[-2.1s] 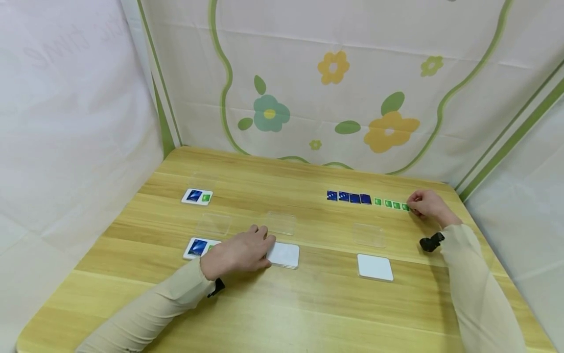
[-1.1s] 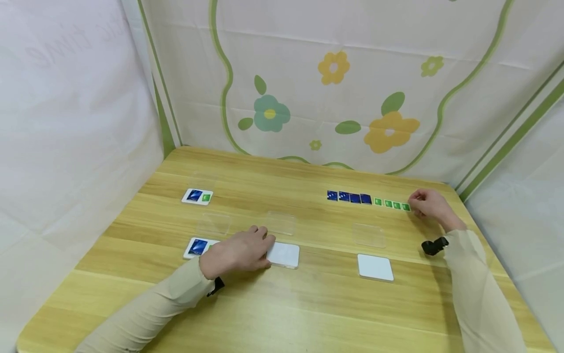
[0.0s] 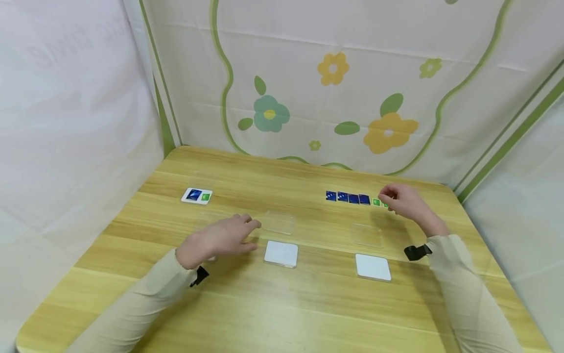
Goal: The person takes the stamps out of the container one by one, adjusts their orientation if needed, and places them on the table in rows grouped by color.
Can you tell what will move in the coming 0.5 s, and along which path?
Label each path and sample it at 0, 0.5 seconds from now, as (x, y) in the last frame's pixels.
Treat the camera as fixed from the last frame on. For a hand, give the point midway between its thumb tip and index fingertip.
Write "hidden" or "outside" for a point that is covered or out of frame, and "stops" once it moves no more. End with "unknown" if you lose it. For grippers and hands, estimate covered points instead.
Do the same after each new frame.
left hand: (257, 239) (245, 234)
right hand: (381, 198) (363, 200)

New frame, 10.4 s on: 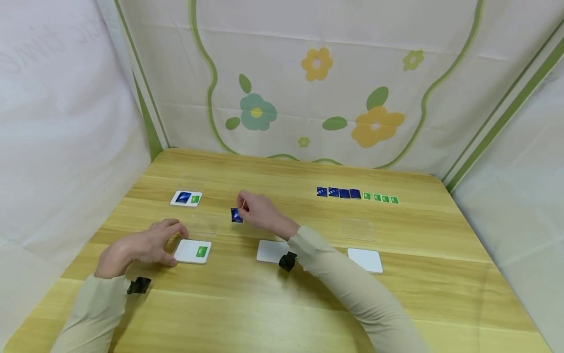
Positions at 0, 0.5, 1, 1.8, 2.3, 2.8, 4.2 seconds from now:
blue stamp: (237, 215) (251, 207) (261, 204) (278, 197) (286, 192) (292, 192) (308, 189)
right hand: (237, 211) (251, 203) (263, 200) (279, 193) (287, 188) (293, 188) (311, 185)

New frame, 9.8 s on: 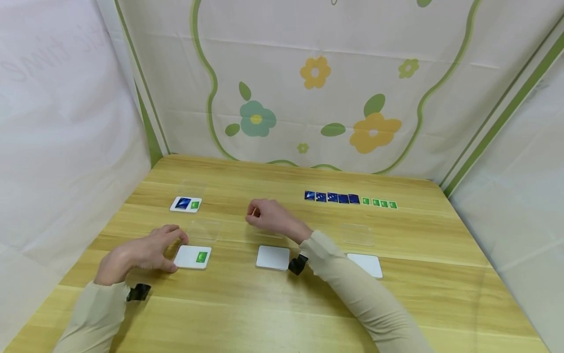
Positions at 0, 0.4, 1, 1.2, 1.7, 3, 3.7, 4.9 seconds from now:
right hand: (246, 220) (237, 226) (226, 236) (224, 239) (211, 248) (199, 260) (203, 261) (206, 259)

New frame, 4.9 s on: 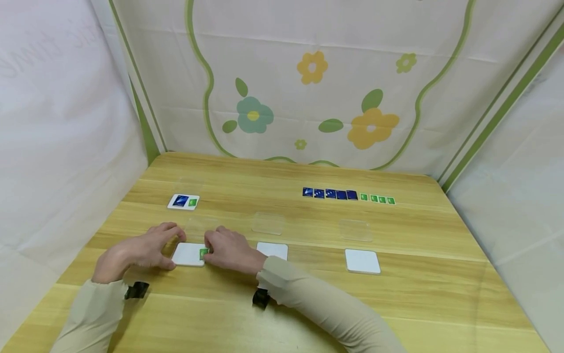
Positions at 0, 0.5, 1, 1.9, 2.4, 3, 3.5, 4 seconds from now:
green stamp: (204, 254) (201, 256) (203, 254) (221, 244) (234, 235) (248, 225) (260, 218) (277, 208)
right hand: (204, 257) (203, 253) (206, 255) (223, 244) (235, 235) (249, 224) (262, 217) (277, 207)

